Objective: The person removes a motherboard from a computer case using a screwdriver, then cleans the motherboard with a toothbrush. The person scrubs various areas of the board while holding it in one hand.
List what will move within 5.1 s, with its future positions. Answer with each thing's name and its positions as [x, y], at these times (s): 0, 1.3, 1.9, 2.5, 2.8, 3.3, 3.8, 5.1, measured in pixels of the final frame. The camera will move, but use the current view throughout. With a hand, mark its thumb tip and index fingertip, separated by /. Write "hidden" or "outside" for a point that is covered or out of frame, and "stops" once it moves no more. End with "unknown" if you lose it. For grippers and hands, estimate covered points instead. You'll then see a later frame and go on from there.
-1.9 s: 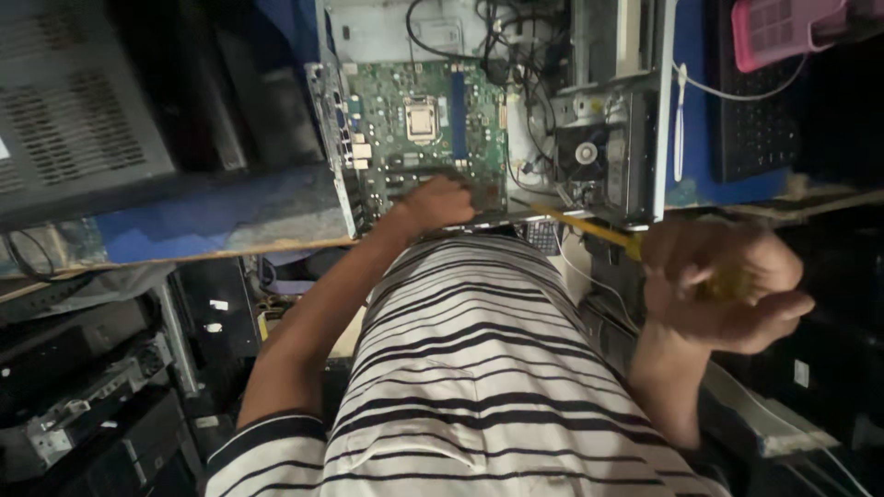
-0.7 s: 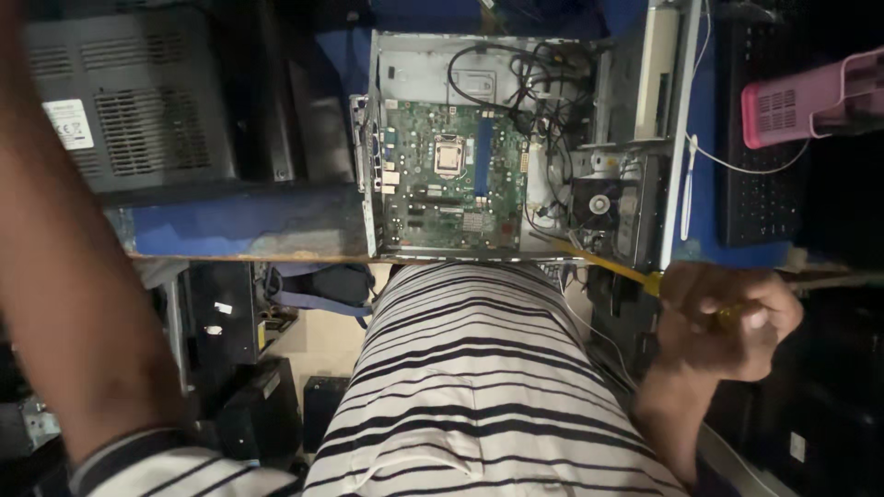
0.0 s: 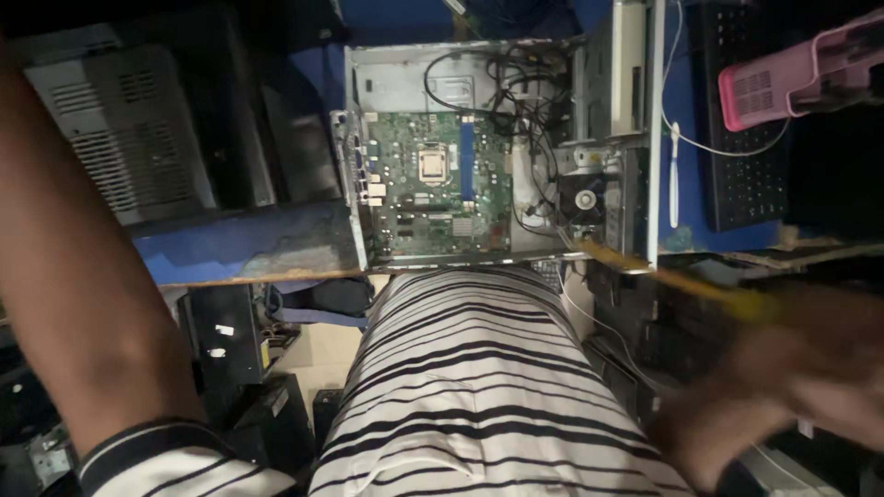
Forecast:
green motherboard: [441, 185] [441, 185] [441, 185] [428, 190] [427, 190] [424, 187] [413, 187] [413, 187]
metal I/O shield plate: [347, 159] [347, 159] [333, 168] [330, 167] [330, 163] [287, 289] [408, 265] [470, 268]
open metal computer case: [495, 157] [492, 152] [489, 159] [482, 163] [484, 161] [477, 155] stops
left hand: [142, 27]/[141, 25] [345, 231]/[355, 229] [338, 216]/[338, 207] [346, 217]/[338, 210] [340, 211]/[339, 217] [288, 305]/[281, 306] [347, 279]/[338, 263] [388, 275]/[370, 262]
right hand: [790, 330]/[758, 329] [706, 245]/[716, 249] [469, 217]/[464, 206] [464, 222]/[458, 209] [460, 221]/[458, 207] [460, 220]/[453, 204] [481, 236]/[479, 238] [545, 266]/[564, 254]

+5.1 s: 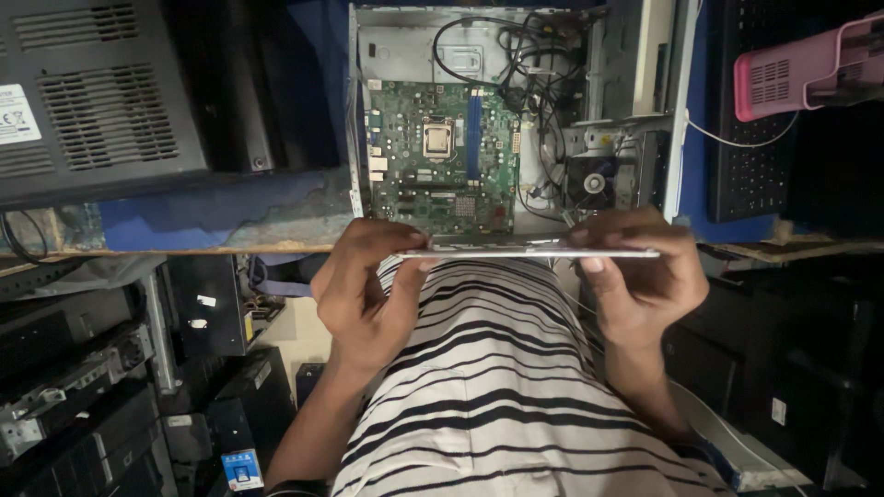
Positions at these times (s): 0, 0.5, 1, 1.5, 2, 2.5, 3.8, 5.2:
green motherboard: [441, 157] [441, 157] [441, 157] [441, 157] [428, 165] [426, 150] [386, 220] [358, 206]
metal I/O shield plate: [522, 250] [496, 282] [517, 104] outside outside outside hidden hidden
open metal computer case: [508, 127] [508, 127] [508, 127] [504, 133] [508, 134] [506, 135] [477, 101] [477, 101]
hinged metal drive cage: [645, 110] [645, 110] [645, 110] [645, 110] [645, 110] [645, 110] [570, 107] [559, 40]
left hand: [425, 252]/[409, 237] [447, 276]/[399, 269] [392, 200]/[362, 168] [364, 219]/[344, 192] [358, 223]/[347, 194] [359, 217]/[351, 189] [256, 280]/[282, 262] [270, 295]/[296, 268]
right hand: [592, 254]/[613, 242] [577, 321]/[598, 292] [528, 146]/[529, 138] [431, 191]/[431, 166] [381, 186]/[375, 156] [426, 164]/[429, 122] [517, 155]/[529, 104] unknown

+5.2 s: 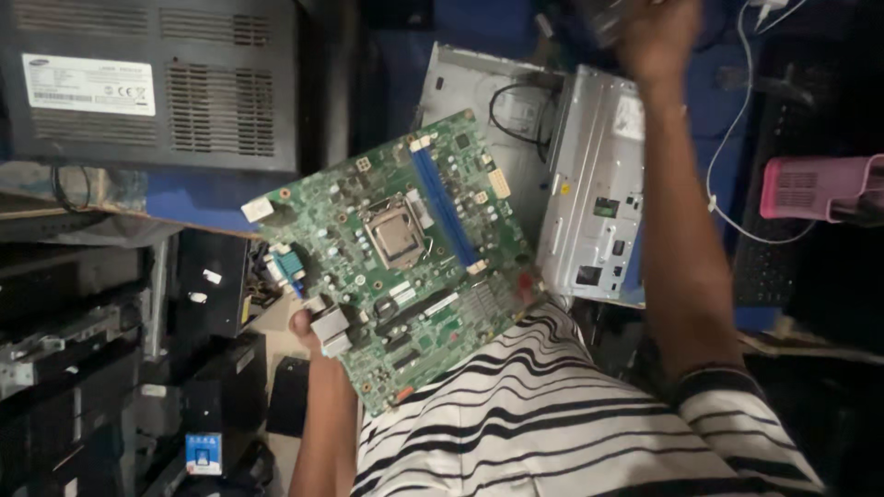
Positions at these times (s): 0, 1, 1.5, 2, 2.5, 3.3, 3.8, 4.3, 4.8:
green motherboard: [403, 260] [457, 253] [551, 222] [541, 218] [561, 230] [663, 214] [774, 262] [717, 296] [722, 295]
white and blue toothbrush: [718, 258] [718, 258] [718, 258] [715, 252] [727, 275] [827, 352] [844, 417] [883, 410] outside
left hand: [294, 320]/[325, 299] [348, 274]/[364, 270] [460, 206]/[472, 200] [477, 224]/[471, 203] [502, 251]/[498, 226] [570, 267]/[542, 216] [733, 333]/[650, 244] [748, 401]/[631, 318] [752, 416]/[625, 335]

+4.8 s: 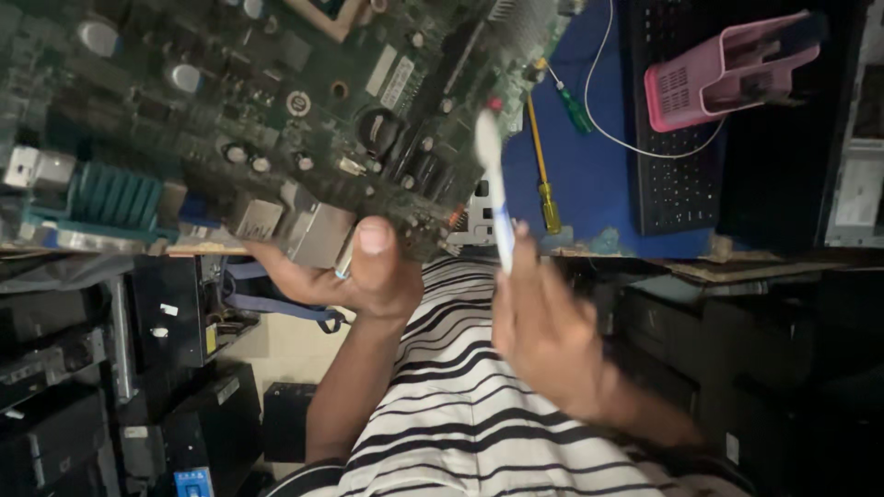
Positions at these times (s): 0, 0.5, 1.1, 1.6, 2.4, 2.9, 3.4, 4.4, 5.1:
green motherboard: [283, 83] [298, 78] [294, 76] [290, 79] [282, 74] [283, 69] [256, 72] [304, 70] [277, 68]
white and blue toothbrush: [500, 207] [515, 203] [496, 208] [501, 198] [512, 143] [496, 156] [502, 176] [547, 141] [558, 145]
left hand: [361, 221]/[244, 167] [386, 223]/[264, 170] [389, 230]/[259, 173] [378, 234]/[254, 177] [368, 233]/[241, 184] [375, 230]/[248, 189] [360, 233]/[231, 218] [353, 236]/[269, 178] [320, 232]/[228, 181]
right hand: [503, 270]/[529, 232] [518, 258]/[544, 216] [524, 256]/[546, 237] [508, 261]/[537, 242] [509, 231]/[525, 183] [504, 226]/[527, 186] [515, 224]/[526, 201] [571, 189]/[571, 148] [590, 197]/[579, 158]

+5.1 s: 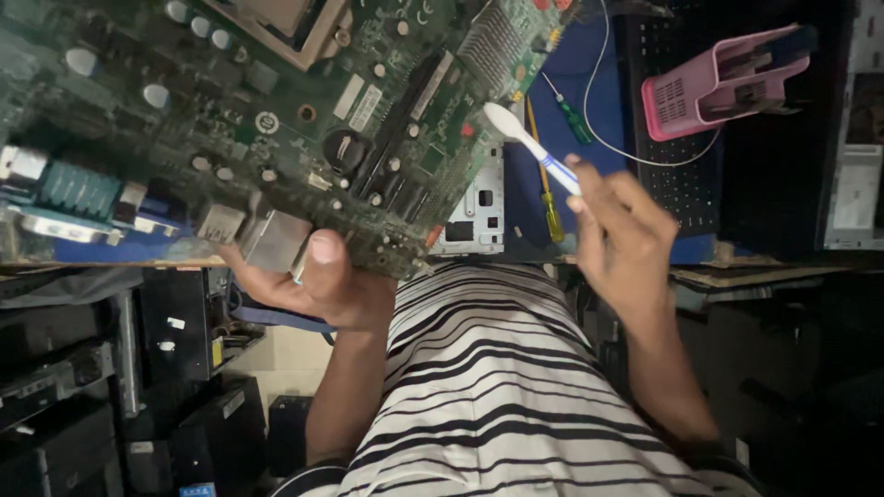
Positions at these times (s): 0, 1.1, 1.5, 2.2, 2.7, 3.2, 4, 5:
green motherboard: [276, 90] [360, 56] [399, 53] [446, 123] [362, 26] [366, 18] outside outside
white and blue toothbrush: [546, 160] [489, 240] [695, 120] [650, 125] [472, 256] [501, 168] [446, 170] [435, 196]
left hand: [314, 245]/[228, 195] [303, 203]/[264, 134] [274, 159]/[278, 98] [401, 214]/[405, 184] [366, 156]/[345, 105] [361, 162]/[334, 98] [379, 153]/[346, 107] [378, 156]/[347, 132]
right hand: [580, 210]/[568, 173] [532, 268]/[532, 246] [699, 170]/[631, 151] [626, 174]/[602, 166] [487, 285]/[471, 283] [481, 233]/[464, 237] [447, 236]/[416, 245] [435, 246]/[413, 255]

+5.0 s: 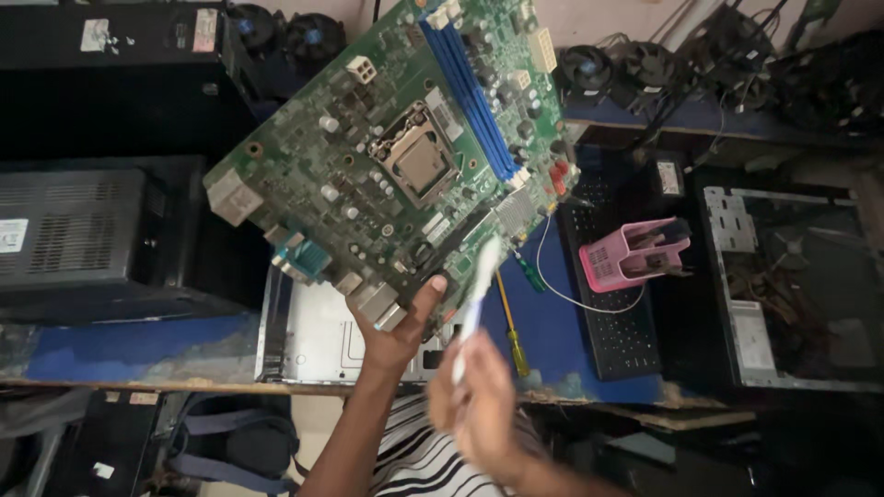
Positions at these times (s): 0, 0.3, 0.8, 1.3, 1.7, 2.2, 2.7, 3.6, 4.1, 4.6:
green motherboard: [412, 173] [402, 170] [407, 174] [379, 170] [364, 166] [361, 168] [348, 165] [363, 173] [394, 180] [377, 175]
white and blue toothbrush: [472, 306] [487, 296] [465, 329] [468, 294] [459, 303] [462, 304] [453, 295] [524, 282] [530, 274] [535, 265]
left hand: [440, 278]/[419, 262] [436, 277]/[412, 261] [437, 282]/[410, 258] [425, 278]/[401, 268] [414, 272]/[384, 246] [410, 272]/[368, 238] [408, 273]/[370, 241] [411, 280]/[389, 251] [426, 290]/[400, 261] [414, 291]/[396, 265]
right hand: [473, 344]/[455, 352] [482, 344]/[464, 355] [471, 348]/[456, 360] [461, 343]/[450, 352] [456, 336]/[449, 348] [452, 335]/[448, 347] [446, 336]/[443, 347] [532, 296]/[520, 302] [541, 279]/[544, 285] [546, 274]/[552, 284]

